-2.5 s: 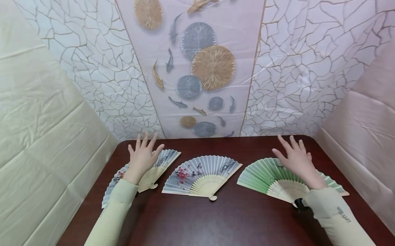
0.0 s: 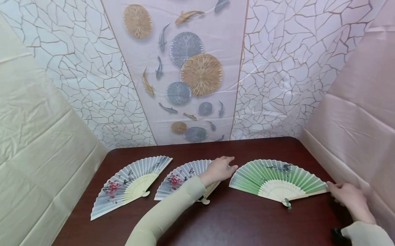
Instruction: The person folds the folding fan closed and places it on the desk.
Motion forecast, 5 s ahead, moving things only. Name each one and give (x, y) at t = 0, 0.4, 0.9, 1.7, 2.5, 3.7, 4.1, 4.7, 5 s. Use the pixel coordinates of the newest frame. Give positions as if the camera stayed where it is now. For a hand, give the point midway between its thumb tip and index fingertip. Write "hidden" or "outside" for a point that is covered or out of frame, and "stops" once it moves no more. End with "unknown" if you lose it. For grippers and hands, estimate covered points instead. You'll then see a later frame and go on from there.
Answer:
green folding fan: (279, 180) (279, 180) (279, 180) (279, 179) (280, 179) (283, 172) (287, 165) (289, 158) (289, 153)
left hand: (239, 161) (242, 167) (245, 170) (252, 180) (251, 182) (249, 184) (251, 180) (251, 173) (249, 166)
right hand: (332, 187) (333, 190) (332, 191) (326, 190) (326, 187) (329, 170) (337, 165) (344, 155) (348, 151)

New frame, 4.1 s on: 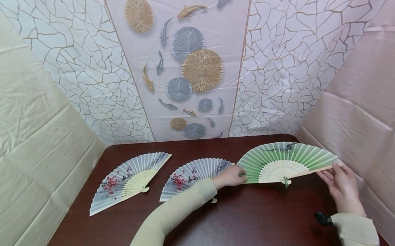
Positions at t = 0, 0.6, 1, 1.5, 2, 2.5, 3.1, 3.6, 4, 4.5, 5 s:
green folding fan: (285, 161) (287, 154) (288, 149) (284, 143) (273, 131) (256, 119) (235, 108) (223, 109) (219, 113) (218, 116) (216, 119)
left hand: (250, 176) (250, 169) (248, 163) (242, 158) (227, 144) (206, 132) (181, 124) (177, 127) (188, 135) (197, 147) (196, 147)
right hand: (334, 161) (341, 151) (344, 147) (345, 142) (335, 132) (320, 124) (300, 119) (288, 121) (283, 123) (280, 126) (275, 124)

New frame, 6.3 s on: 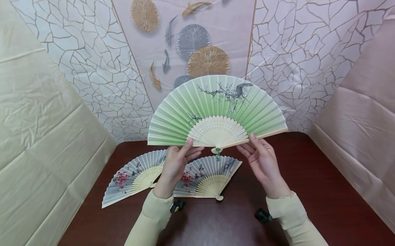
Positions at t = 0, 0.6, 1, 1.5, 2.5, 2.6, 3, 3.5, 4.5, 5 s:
green folding fan: (217, 113) (220, 114) (221, 115) (221, 118) (219, 125) (220, 125) (219, 124) (217, 130) (217, 136) (215, 139)
left hand: (198, 142) (201, 141) (202, 140) (203, 143) (203, 147) (203, 147) (203, 148) (203, 151) (209, 150) (209, 153)
right hand: (252, 135) (242, 138) (241, 141) (241, 144) (238, 147) (238, 147) (236, 146) (233, 148) (231, 153) (228, 155)

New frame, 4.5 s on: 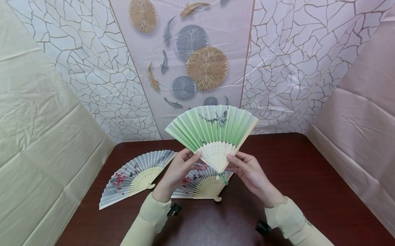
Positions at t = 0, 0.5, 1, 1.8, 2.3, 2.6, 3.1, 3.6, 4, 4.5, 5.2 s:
green folding fan: (215, 137) (213, 140) (213, 143) (213, 146) (212, 148) (211, 148) (210, 151) (209, 151) (211, 152) stops
left hand: (207, 151) (207, 154) (208, 155) (209, 157) (210, 159) (210, 159) (210, 161) (210, 161) (210, 163) (210, 164) (210, 166)
right hand: (229, 154) (226, 156) (224, 159) (222, 162) (221, 162) (221, 162) (220, 165) (219, 166) stops

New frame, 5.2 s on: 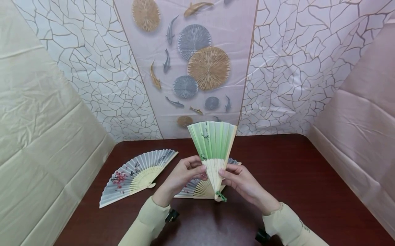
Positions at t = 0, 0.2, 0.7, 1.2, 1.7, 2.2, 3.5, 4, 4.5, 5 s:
green folding fan: (214, 154) (214, 154) (215, 155) (216, 157) (214, 157) (213, 158) (212, 163) stops
right hand: (221, 168) (220, 169) (219, 170) (219, 172) (217, 170) (215, 172) (215, 175) stops

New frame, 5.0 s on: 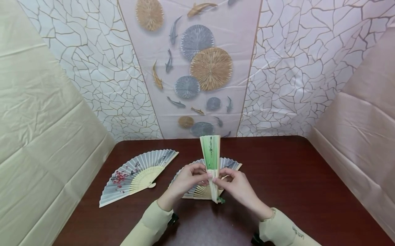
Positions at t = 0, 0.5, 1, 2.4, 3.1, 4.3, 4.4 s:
green folding fan: (212, 166) (211, 167) (213, 169) (220, 174) (228, 166) (246, 148) (252, 147)
left hand: (214, 174) (215, 174) (216, 174) (219, 182) (216, 186) (217, 156) (221, 155)
right hand: (217, 177) (216, 178) (219, 172) (235, 153) (249, 146) (277, 141) (282, 140)

